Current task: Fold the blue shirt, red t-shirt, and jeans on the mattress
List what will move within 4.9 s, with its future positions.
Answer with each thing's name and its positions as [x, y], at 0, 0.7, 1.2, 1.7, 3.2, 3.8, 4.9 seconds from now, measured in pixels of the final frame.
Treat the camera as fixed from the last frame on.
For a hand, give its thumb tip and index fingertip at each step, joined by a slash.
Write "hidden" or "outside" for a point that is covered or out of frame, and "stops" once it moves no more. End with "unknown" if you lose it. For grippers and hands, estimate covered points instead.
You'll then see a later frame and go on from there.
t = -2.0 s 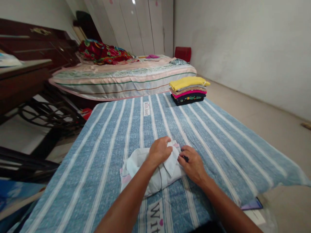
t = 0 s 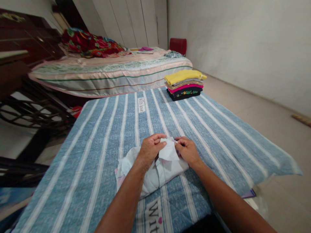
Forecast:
light blue collared shirt: [153, 168] [153, 169] [153, 170] [152, 169] [151, 171] [150, 174] [146, 175]
left hand: [169, 143]/[167, 138] [170, 150]/[168, 135] [169, 151]/[167, 139] [166, 141]/[166, 138] [163, 153]/[166, 140] [121, 168]/[125, 159] [113, 171]/[112, 173]
right hand: [175, 143]/[175, 149] [176, 142]/[176, 148] [179, 144]/[176, 141] [177, 150]/[173, 151] [175, 155]/[176, 148] [180, 157]/[178, 153] [174, 169]/[171, 158]

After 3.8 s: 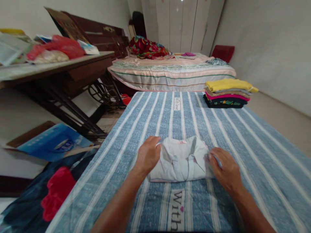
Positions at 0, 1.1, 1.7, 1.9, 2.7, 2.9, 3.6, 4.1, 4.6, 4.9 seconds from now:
left hand: [159, 146]/[162, 141] [151, 146]/[149, 148] [159, 154]/[157, 155] [160, 155]/[157, 154] [160, 154]/[162, 147] [159, 154]/[162, 147] unknown
right hand: [211, 158]/[209, 154] [204, 166]/[203, 155] [206, 156]/[205, 159] [204, 155]/[208, 162] [207, 157]/[212, 162] [206, 156]/[209, 159] [206, 156]/[211, 157] [206, 157]/[209, 155] [205, 157]/[207, 156] [205, 157]/[206, 156]

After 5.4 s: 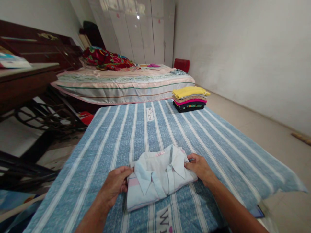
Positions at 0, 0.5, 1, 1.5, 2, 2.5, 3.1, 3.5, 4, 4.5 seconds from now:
left hand: [137, 169]/[133, 174] [135, 168]/[131, 176] [132, 170]/[128, 180] [133, 169]/[129, 179] [133, 170]/[129, 180] [133, 169]/[130, 179] [133, 169]/[130, 179] [133, 169]/[131, 179] [129, 174]/[130, 175] [131, 176]/[134, 171]
right hand: [185, 165]/[186, 162] [185, 164]/[186, 162] [185, 164]/[186, 163] [185, 165]/[186, 163] [185, 165]/[186, 163] [185, 164]/[186, 163] [185, 165]/[186, 163] [186, 165]/[187, 164] [192, 162]/[193, 164] [158, 167]/[156, 166]

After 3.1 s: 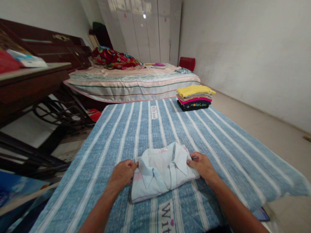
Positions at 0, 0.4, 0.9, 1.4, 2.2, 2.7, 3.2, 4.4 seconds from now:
light blue collared shirt: [164, 172] [165, 171] [167, 172] [162, 175] [165, 174] [164, 175] [164, 176] [156, 181]
left hand: [137, 163]/[134, 172] [137, 163]/[135, 173] [133, 167]/[134, 169] [135, 170]/[138, 165] [133, 169]/[135, 170] [134, 170]/[134, 170] [136, 169]/[136, 165] [139, 179]/[139, 183]
right hand: [188, 162]/[188, 160] [188, 162]/[189, 161] [194, 159]/[195, 162] [161, 162]/[159, 161] [144, 169]/[142, 164] [147, 166]/[143, 167] [146, 166]/[144, 166] [141, 169]/[141, 172]

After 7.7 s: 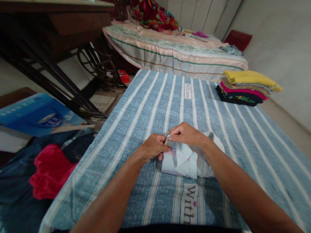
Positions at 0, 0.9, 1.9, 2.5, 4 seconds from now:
light blue collared shirt: [193, 158] [194, 160] [197, 157] stops
left hand: [172, 151]/[170, 150] [176, 146]/[170, 148] [170, 154]/[174, 151] [167, 158]/[169, 157] [170, 142]/[171, 136]
right hand: [169, 140]/[177, 143] [171, 147]/[176, 147] [176, 143]/[176, 143] [177, 139]/[179, 140] [172, 137]/[173, 135]

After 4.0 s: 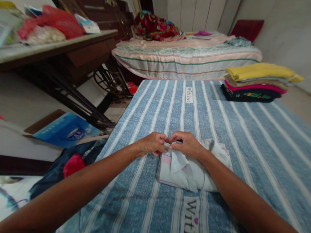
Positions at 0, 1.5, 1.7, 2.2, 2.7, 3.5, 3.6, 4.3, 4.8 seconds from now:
light blue collared shirt: [195, 166] [191, 160] [193, 162] [196, 164] [198, 164] [196, 163] [196, 164] [195, 163] [198, 162]
left hand: [168, 153]/[170, 146] [163, 136]/[162, 130] [202, 136]/[201, 135] [227, 150]/[225, 149] [227, 151]/[226, 152] [225, 145]/[226, 146] [225, 145]/[228, 146] [224, 143]/[229, 143] [225, 142]/[228, 141]
right hand: [169, 147]/[171, 144] [227, 161]/[229, 163] [229, 163]/[232, 169] [226, 167]/[231, 175] [227, 166]/[232, 174] [229, 170]/[235, 177] [229, 170]/[234, 177] [230, 171]/[227, 154] [240, 163]/[228, 150]

